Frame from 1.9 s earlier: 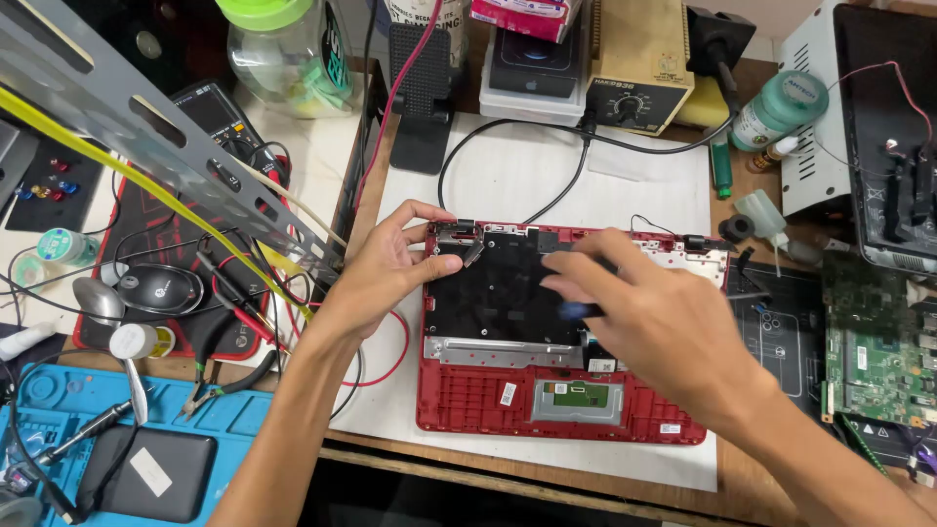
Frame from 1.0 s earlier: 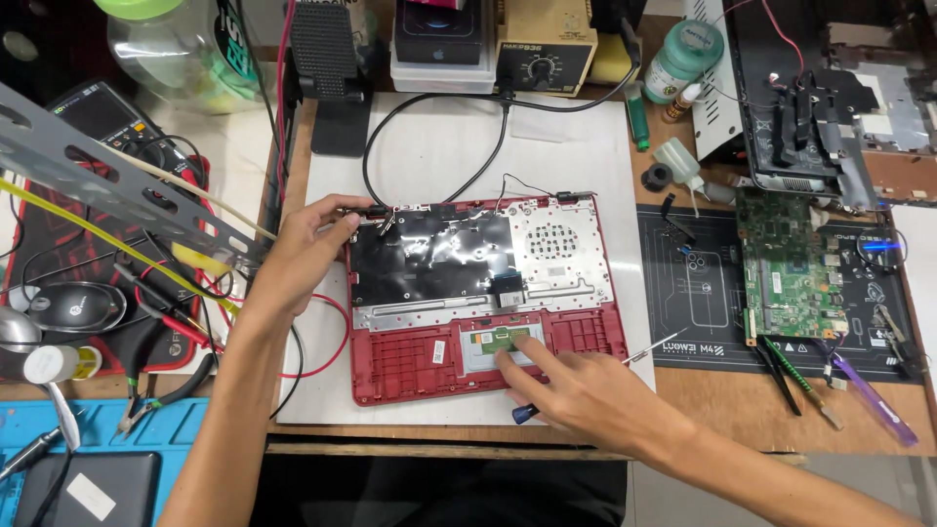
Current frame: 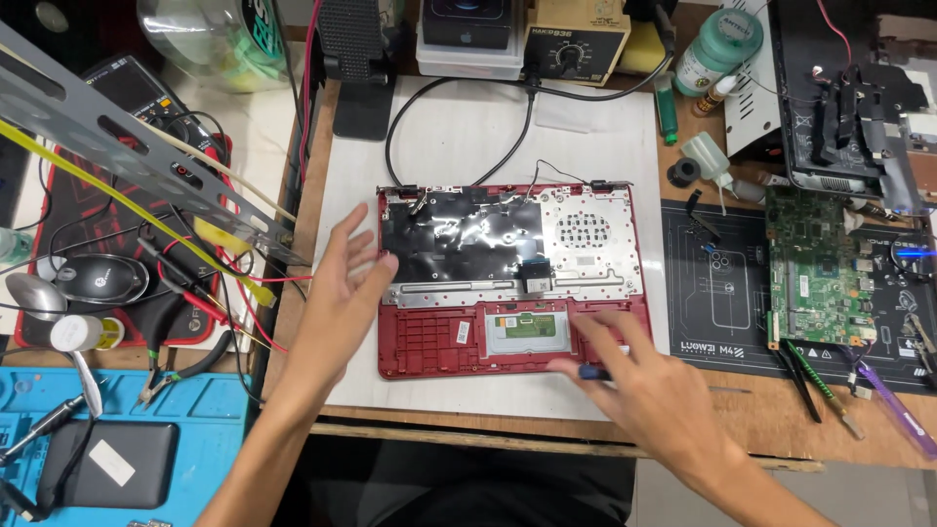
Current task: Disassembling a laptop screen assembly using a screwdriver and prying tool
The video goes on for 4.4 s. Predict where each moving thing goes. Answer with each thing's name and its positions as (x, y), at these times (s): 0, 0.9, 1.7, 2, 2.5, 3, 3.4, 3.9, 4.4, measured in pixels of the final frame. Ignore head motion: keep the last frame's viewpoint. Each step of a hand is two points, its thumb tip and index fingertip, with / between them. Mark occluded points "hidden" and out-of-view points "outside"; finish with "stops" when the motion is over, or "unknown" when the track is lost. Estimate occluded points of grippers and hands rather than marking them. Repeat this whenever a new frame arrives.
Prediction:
red laptop keyboard frame: (511, 283) (520, 267) (536, 184) (547, 223) (537, 176) (519, 125) (519, 120) (533, 202) (523, 291)
blue-capped screwdriver: (597, 373) (728, 321) (616, 212) (625, 290) (625, 192) (628, 70) (628, 57) (611, 236) (579, 421)
silver touchpad with green board: (527, 331) (547, 305) (552, 253) (554, 232) hidden hidden hidden hidden (544, 340)
left hand: (388, 257)/(366, 205) (374, 292)/(388, 258) (531, 329)/(524, 277) (543, 322)/(536, 255) (545, 320)/(543, 256) (546, 320)/(544, 255) (548, 318)/(546, 254) (546, 324)/(543, 259) (543, 370)/(549, 325)
right hand: (551, 380)/(574, 315) (670, 329)/(686, 279) (634, 205)/(564, 166) (664, 259)/(578, 220) (658, 202)/(578, 154) (576, 80)/(564, 68) (565, 71)/(563, 67) (633, 196)/(559, 181) (630, 402)/(548, 347)

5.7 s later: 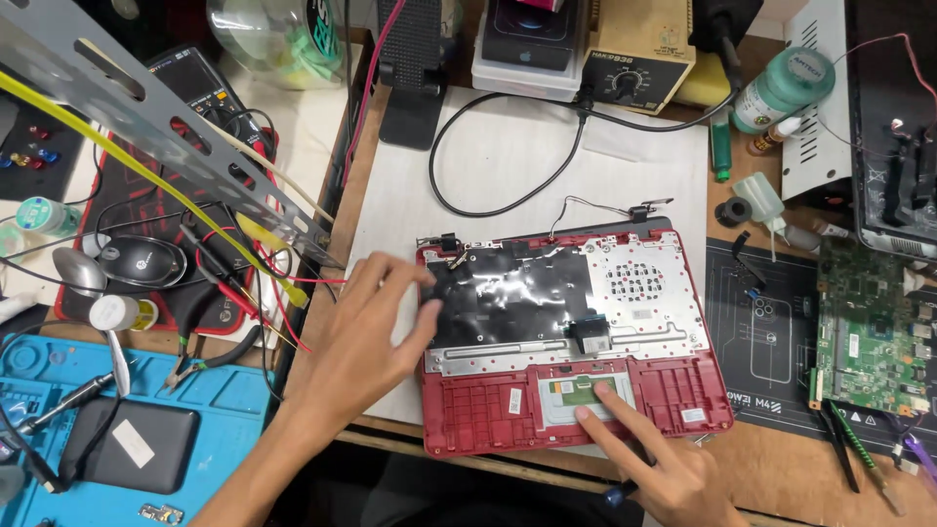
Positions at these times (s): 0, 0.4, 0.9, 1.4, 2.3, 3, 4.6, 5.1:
red laptop keyboard frame: (568, 340) (562, 334) (582, 340) (590, 367) (525, 364) (528, 368) (551, 263) (522, 227)
black Acer laptop screen: (615, 230) (615, 230) (615, 230) (615, 230) (696, 271) (731, 338) (807, 473) (784, 446)
blue-capped screwdriver: (621, 493) (613, 484) (644, 488) (678, 518) (755, 340) (773, 348) hidden outside
silver touchpad with green board: (584, 398) (581, 392) (608, 392) (620, 409) (558, 425) (550, 428) (562, 317) (552, 285)
left hand: (434, 304)/(431, 288) (449, 252)/(445, 256) (448, 214)/(443, 212) (418, 342)/(457, 355) (408, 353)/(422, 362) (411, 333)/(415, 357) (440, 217)/(450, 263) (397, 212)/(418, 258)
right hand: (646, 436)/(587, 412) (655, 437)/(582, 406) (675, 434)/(610, 410) (649, 462)/(617, 429) (723, 332)/(704, 313) (726, 339)/(713, 332) outside (934, 495)/(929, 497)

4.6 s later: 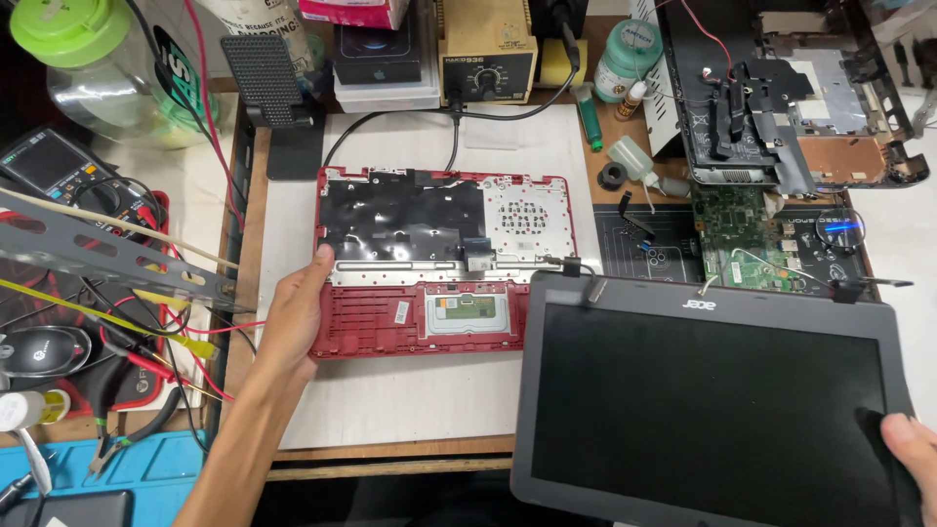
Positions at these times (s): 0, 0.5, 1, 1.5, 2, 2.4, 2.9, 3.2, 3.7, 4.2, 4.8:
red laptop keyboard frame: (447, 263) (402, 237) (286, 206) (312, 173) (417, 152) (433, 141) (458, 267) (472, 300) (491, 346) (492, 258) (479, 287)
black Acer laptop screen: (710, 403) (672, 382) (661, 373) (687, 373) (565, 317) (456, 296) (423, 127) (356, 215) stops
blue-capped screwdriver: hidden (879, 419) (857, 386) (878, 383) (736, 315) (604, 273) (613, 271) (619, 270) (629, 269) (643, 287) (604, 216)
silver touchpad with green board: (467, 312) (443, 284) (377, 264) (403, 233) (442, 218) (461, 203) (472, 346) (479, 372) (444, 406) (432, 278) (425, 294)
left hand: (327, 244)/(349, 285) (273, 248)/(303, 288) (128, 269)/(147, 346) (159, 244)/(186, 315) (211, 188)/(255, 192) (212, 162)/(271, 178) (284, 259)/(296, 286) (328, 269)/(329, 298) (378, 246)/(370, 282) (422, 267)/(427, 230) (424, 279)/(433, 254)
right hand: (894, 431)/(895, 420) (824, 395)/(826, 397) (810, 363)/(811, 366) (832, 362)/(817, 361) (702, 298)/(701, 307) (562, 240)/(571, 246) (588, 216)/(587, 236) (596, 221)/(592, 242) (589, 298)/(568, 287) (595, 284)/(587, 278) (598, 238)/(595, 205)

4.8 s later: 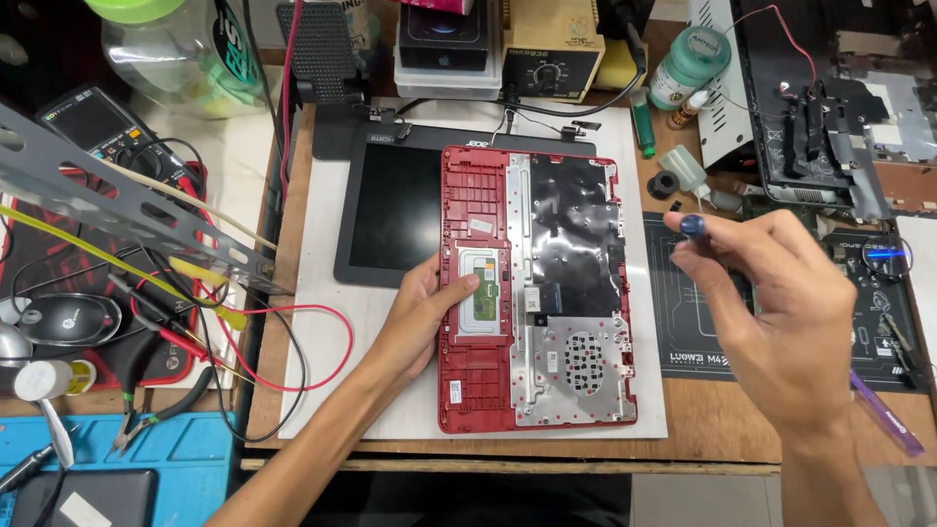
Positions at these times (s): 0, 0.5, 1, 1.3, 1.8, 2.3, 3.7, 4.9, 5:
red laptop keyboard frame: (534, 290) (530, 288) (529, 289) (530, 289) (530, 289) (530, 293) (505, 298) (518, 297) (518, 297)
blue-capped screwdriver: (694, 230) (582, 200) (579, 197) (575, 199) (571, 196) (535, 199) (519, 181) (886, 222) (917, 234)
silver touchpad with green board: (477, 293) (476, 291) (476, 292) (478, 292) (477, 293) (473, 297) (453, 287) (463, 288) (463, 288)
left hand: (480, 277)/(486, 252) (485, 255)/(482, 227) (486, 256)/(482, 229) (486, 256)/(482, 227) (485, 256)/(481, 229) (482, 260)/(478, 233) (443, 258)/(443, 218) (655, 250)/(644, 252) (691, 254)/(673, 255)
right hand: (684, 252)/(686, 217) (574, 210)/(633, 193) (567, 209)/(626, 189) (566, 206)/(623, 189) (553, 213)/(618, 181) (545, 209)/(564, 187) (517, 205)/(546, 160) (887, 213)/outside (918, 228)/outside

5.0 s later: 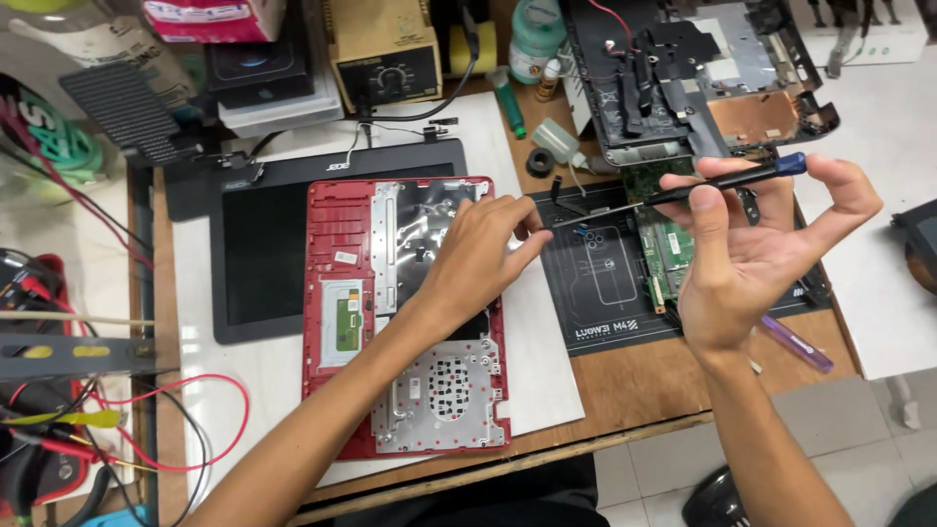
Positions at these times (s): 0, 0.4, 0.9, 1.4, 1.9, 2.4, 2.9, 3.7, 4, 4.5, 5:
red laptop keyboard frame: (401, 315) (401, 315) (401, 315) (397, 317) (386, 301) (383, 282) (386, 283) (379, 287) (384, 287) (381, 290) (375, 294)
blue-capped screwdriver: (706, 186) (749, 203) (604, 223) (504, 282) (483, 233) (345, 306) (334, 297) (281, 281) (287, 278) (278, 301) (270, 294)
silver touchpad with green board: (343, 322) (343, 322) (340, 322) (337, 323) (335, 297) (331, 272) (333, 272) (327, 277) (331, 275) (330, 278) (326, 282)
left hand: (550, 236)/(536, 240) (523, 206)/(549, 191) (404, 235)/(416, 232) (301, 341)/(276, 304) (324, 336)/(328, 275) (319, 312)/(329, 265) (322, 313)/(329, 266) (315, 316)/(323, 268) (318, 314)/(326, 266) (317, 313)/(324, 265) (321, 319)/(329, 282)
right hand: (709, 179)/(799, 172) (740, 198)/(830, 214) (614, 248)/(609, 199) (483, 285)/(496, 257) (485, 251)/(477, 240) (359, 310)/(382, 312) (351, 298)/(359, 293) (288, 310)/(288, 267) (295, 303)/(292, 268) (283, 342)/(284, 277) (283, 346)/(276, 279)

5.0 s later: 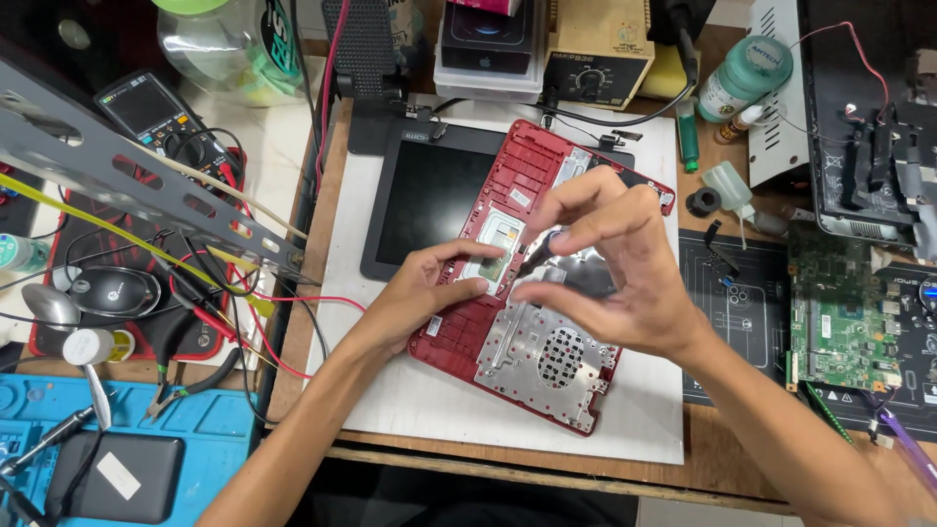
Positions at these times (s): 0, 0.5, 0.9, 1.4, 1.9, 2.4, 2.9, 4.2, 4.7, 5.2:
red laptop keyboard frame: (536, 278) (537, 277) (537, 277) (541, 277) (558, 285) (568, 286) (583, 290) (520, 289) (505, 276) (515, 285)
blue-capped screwdriver: (540, 253) (550, 220) (577, 216) (491, 283) (684, 261) (730, 259) (712, 320) (646, 313) (656, 303) (662, 328)
silver touchpad with green board: (495, 252) (495, 248) (495, 247) (495, 241) (516, 260) (530, 265) (524, 268) (366, 248) (453, 271) (581, 283)
left hand: (491, 286)/(502, 253) (492, 289)/(501, 273) (493, 281)/(504, 280) (489, 277)/(502, 271) (502, 281)/(495, 212) (526, 287)/(522, 249) (524, 291)/(522, 251) (351, 245)/(348, 211) (447, 256)/(456, 227) (573, 280)/(568, 253)
right hand: (522, 303)/(567, 242) (550, 234)/(600, 195) (569, 223)/(569, 186) (509, 274)/(512, 275) (677, 273)/(678, 252) (721, 263)/(718, 251) (667, 325)/(662, 293) (597, 305)/(589, 259) (593, 292)/(605, 251) (609, 339)/(628, 275)

